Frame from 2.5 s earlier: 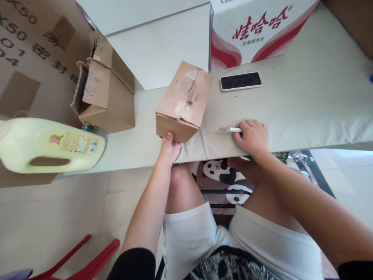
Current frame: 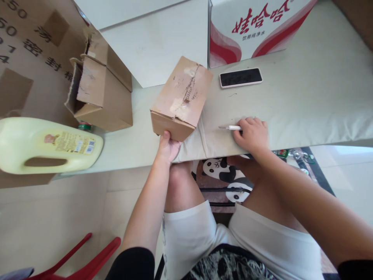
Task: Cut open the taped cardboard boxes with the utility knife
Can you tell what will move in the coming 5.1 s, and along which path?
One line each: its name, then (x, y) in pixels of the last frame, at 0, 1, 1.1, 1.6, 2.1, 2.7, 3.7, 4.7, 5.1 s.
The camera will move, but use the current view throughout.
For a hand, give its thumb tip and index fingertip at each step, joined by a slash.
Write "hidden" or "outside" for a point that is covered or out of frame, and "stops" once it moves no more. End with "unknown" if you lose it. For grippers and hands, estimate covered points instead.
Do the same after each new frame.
left hand: (166, 130)/(172, 124) (164, 128)/(173, 123) (163, 127)/(173, 123) (164, 128)/(173, 123) (164, 127)/(172, 123) (165, 127)/(173, 123) (159, 126)/(170, 124) stops

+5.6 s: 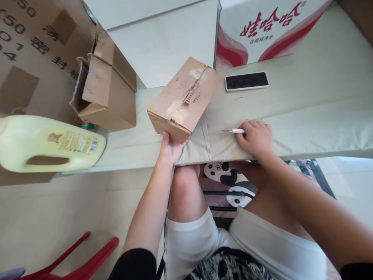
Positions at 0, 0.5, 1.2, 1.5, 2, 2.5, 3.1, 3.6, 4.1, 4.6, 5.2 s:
small taped cardboard box: (184, 101) (184, 102) (187, 102) (197, 100) (206, 116) (197, 103) (204, 102) (209, 95) (205, 95) stops
white utility knife: (236, 131) (237, 131) (237, 131) (238, 132) (239, 134) (244, 118) (270, 115) (234, 125) (231, 127) (228, 126) (228, 128)
left hand: (165, 130)/(176, 124) (164, 129)/(176, 124) (166, 126)/(176, 124) (178, 126)/(181, 125) (187, 142)/(185, 129) (193, 127)/(188, 121) (161, 111)/(176, 109) (183, 110)/(186, 105) (176, 109)/(183, 106) stops
right hand: (239, 132)/(241, 133) (239, 132)/(241, 133) (239, 132)/(240, 133) (239, 133)/(241, 133) (239, 137)/(239, 134) (235, 122)/(235, 123) (247, 114)/(245, 126) (234, 125)/(232, 138) (232, 128)/(233, 141) (230, 127)/(231, 140) (228, 129)/(230, 142)

